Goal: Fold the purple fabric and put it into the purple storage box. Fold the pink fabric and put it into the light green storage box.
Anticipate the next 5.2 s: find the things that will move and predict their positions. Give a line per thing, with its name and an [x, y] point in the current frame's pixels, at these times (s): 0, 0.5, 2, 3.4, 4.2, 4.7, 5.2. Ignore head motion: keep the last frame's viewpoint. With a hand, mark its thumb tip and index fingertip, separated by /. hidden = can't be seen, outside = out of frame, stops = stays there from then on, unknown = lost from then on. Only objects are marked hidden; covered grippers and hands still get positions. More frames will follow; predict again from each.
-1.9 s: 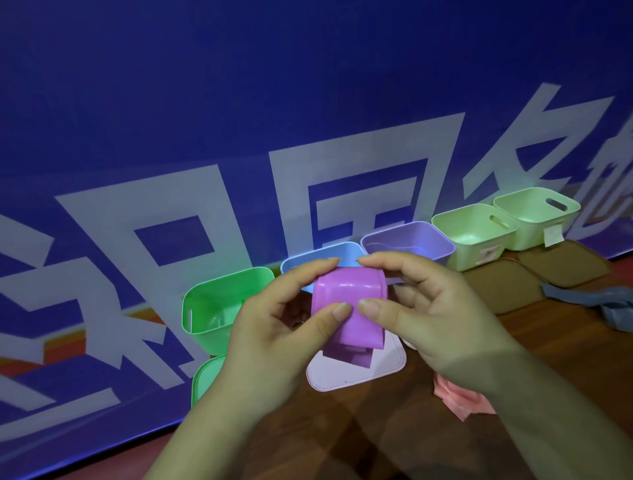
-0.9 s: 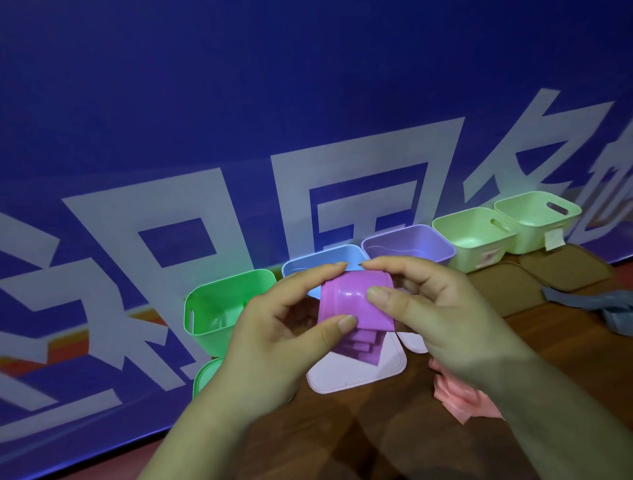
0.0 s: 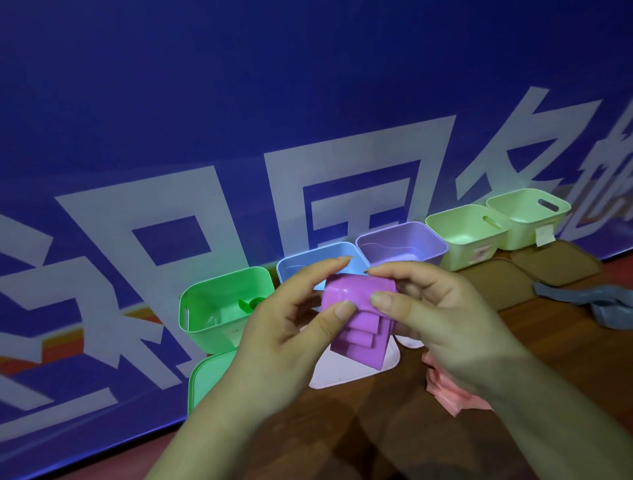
purple fabric strips: [359, 317] [390, 306] [409, 259] [402, 260] stops
pink fabric strip: [453, 388] [453, 388] hidden [436, 396] [449, 389] [446, 339] [420, 289]
left hand: [356, 304]/[354, 265] [384, 317]/[385, 278] [410, 262]/[410, 264] [438, 361]/[433, 351] [451, 337]/[452, 327] [458, 294]/[461, 292] [453, 260]/[456, 258]
right hand: [371, 304]/[367, 278] [409, 286]/[389, 276] [439, 253]/[436, 247] [451, 349]/[437, 339] [461, 335]/[448, 323] [466, 291]/[460, 274] [457, 262]/[459, 245]

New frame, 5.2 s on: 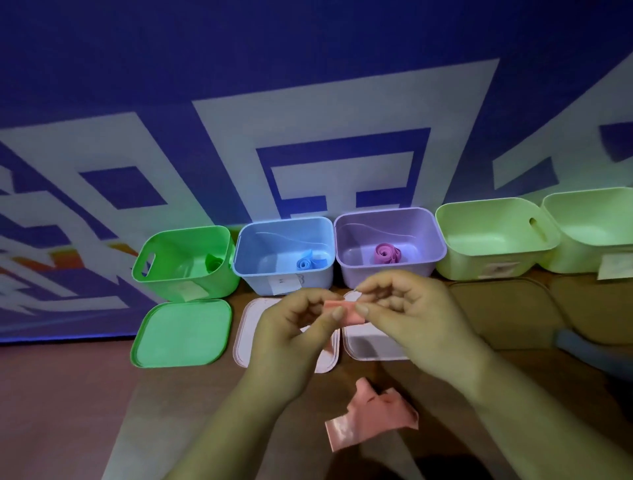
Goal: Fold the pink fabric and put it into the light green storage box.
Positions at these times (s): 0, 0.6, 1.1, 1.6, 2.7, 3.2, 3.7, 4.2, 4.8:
pink fabric strip: [344, 313] [274, 407] [258, 422] [254, 398] [226, 390] [222, 401] [239, 416] [264, 388] [288, 400]
pink fabric strip: [354, 428] [330, 435] [332, 446] [321, 420] [175, 457] [164, 436] [187, 454] hidden hidden
pink fabric strip: [394, 408] [394, 408] [394, 408] [394, 408] [394, 408] [394, 408] [394, 408] [394, 408] [368, 404]
left hand: [343, 308]/[346, 308] [258, 387]/[261, 396] [232, 417]/[233, 426] [239, 375]/[241, 382] [219, 341]/[245, 338] [228, 350]/[251, 341] [230, 350]/[265, 342] [265, 350]/[273, 351] [290, 368]/[293, 379]
right hand: [358, 309]/[358, 291] [343, 415]/[335, 404] [334, 433]/[323, 433] [329, 396]/[321, 393] [234, 366]/[230, 362] [232, 365]/[228, 359] [258, 350]/[250, 352] [291, 351]/[283, 352] [388, 411]/[381, 401]

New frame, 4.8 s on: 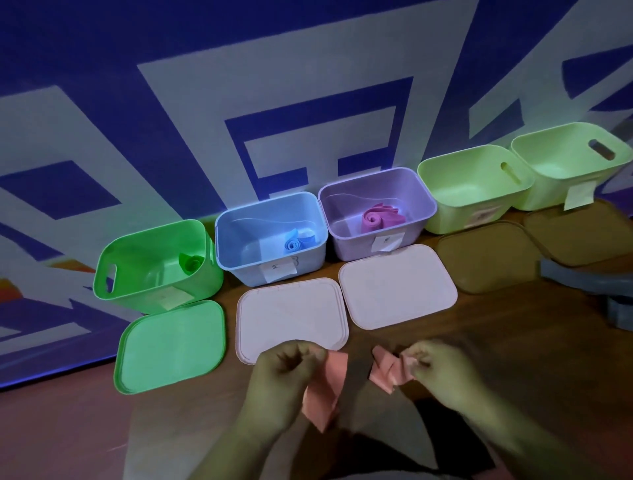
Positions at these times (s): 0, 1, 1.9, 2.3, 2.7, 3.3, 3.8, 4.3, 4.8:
pink fabric strip: [325, 388] [316, 418] [322, 396] [325, 396] [323, 416] [300, 422] [290, 431] [269, 421] [220, 418]
pink fabric strip: [392, 369] [397, 380] [397, 371] [404, 373] [339, 351] [300, 362] hidden hidden hidden
left hand: [318, 355]/[325, 365] [310, 387]/[318, 406] [318, 366]/[321, 377] [318, 373]/[325, 378] [323, 391]/[318, 377] [284, 389]/[287, 378] [287, 364]/[289, 356] [266, 357]/[261, 351] [222, 321]/[198, 301]
right hand: [414, 371]/[405, 363] [416, 381]/[415, 374] [416, 359]/[414, 360] [383, 335]/[386, 340] [351, 352]/[352, 351] [328, 371]/[326, 363] [319, 376]/[320, 365] [296, 368]/[293, 363] [245, 324]/[241, 311]

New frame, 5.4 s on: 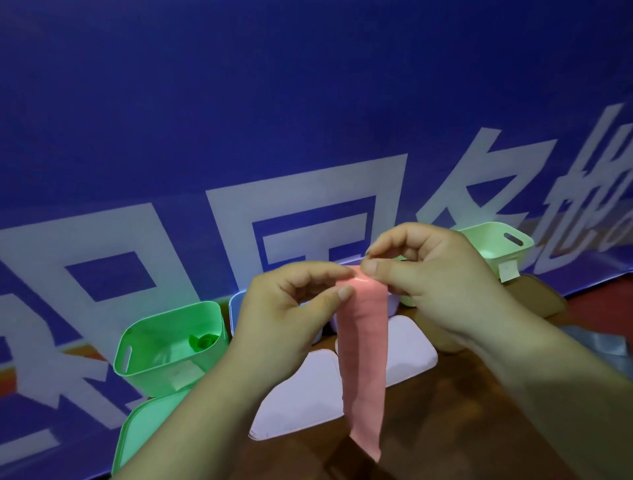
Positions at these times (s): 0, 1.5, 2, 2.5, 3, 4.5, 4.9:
pink fabric strip: [363, 356] [537, 254] [529, 236] [534, 233] [537, 232] [563, 242] [588, 245]
left hand: [348, 288]/[354, 271] [523, 220]/[522, 203] [510, 201]/[512, 189] [519, 195]/[513, 191] [525, 202]/[516, 190] [543, 205]/[554, 181] [568, 198]/[552, 182]
right hand: [363, 264]/[368, 256] [520, 203]/[520, 206] [522, 204]/[513, 190] [520, 199]/[518, 187] [528, 195]/[520, 193] [557, 194]/[550, 186] [580, 204]/[580, 179]

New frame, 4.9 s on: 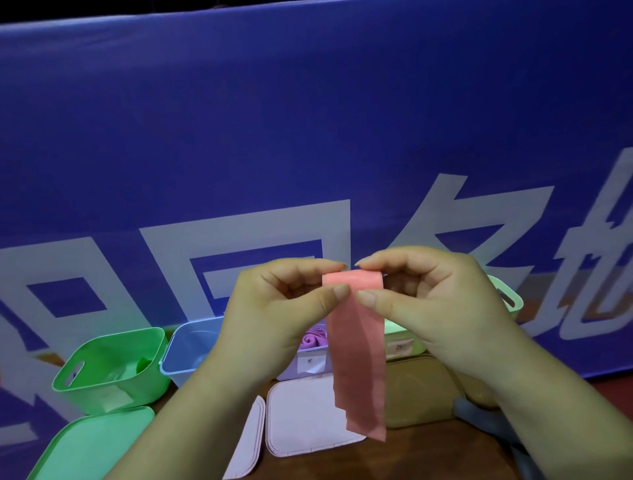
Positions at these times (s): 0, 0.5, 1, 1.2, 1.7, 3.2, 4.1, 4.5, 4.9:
pink fabric strip: [356, 351] [361, 352] [361, 360] [359, 355] [364, 346] [366, 338] [359, 336] stops
left hand: [343, 290]/[344, 265] [347, 294]/[345, 264] [348, 299]/[349, 269] [345, 294]/[346, 263] [345, 285]/[347, 259] [355, 302]/[354, 274] [352, 295]/[351, 267] [355, 298]/[355, 270] [352, 291]/[352, 271]
right hand: [361, 298]/[359, 268] [367, 298]/[367, 268] [378, 297]/[368, 271] [374, 297]/[369, 267] [369, 294]/[367, 266] [381, 291]/[370, 273] [373, 292]/[367, 271] [378, 287]/[367, 271] [365, 300]/[367, 267]

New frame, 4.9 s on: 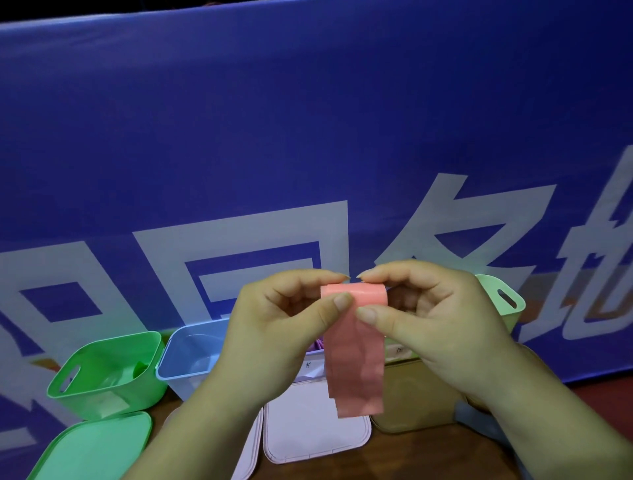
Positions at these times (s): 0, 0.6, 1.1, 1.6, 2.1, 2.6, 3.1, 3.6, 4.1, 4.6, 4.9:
pink fabric strip: [354, 348] [355, 346] [357, 348] [354, 342] [351, 344] [354, 339] [350, 335] [352, 335] [351, 337] [357, 334] [356, 341]
left hand: [345, 302]/[346, 280] [348, 315]/[345, 280] [341, 305]/[341, 279] [345, 315]/[342, 278] [337, 300]/[340, 279] [345, 316]/[342, 282] [336, 310]/[337, 279] [349, 319]/[344, 279] [340, 321]/[340, 283] [355, 325]/[346, 280] [349, 325]/[347, 285]
right hand: [359, 311]/[361, 276] [368, 310]/[361, 282] [364, 313]/[358, 276] [369, 310]/[360, 278] [362, 309]/[358, 277] [365, 308]/[358, 280] [360, 311]/[358, 274] [370, 310]/[362, 279] [369, 316]/[361, 281] [374, 315]/[363, 284] [378, 313]/[365, 285]

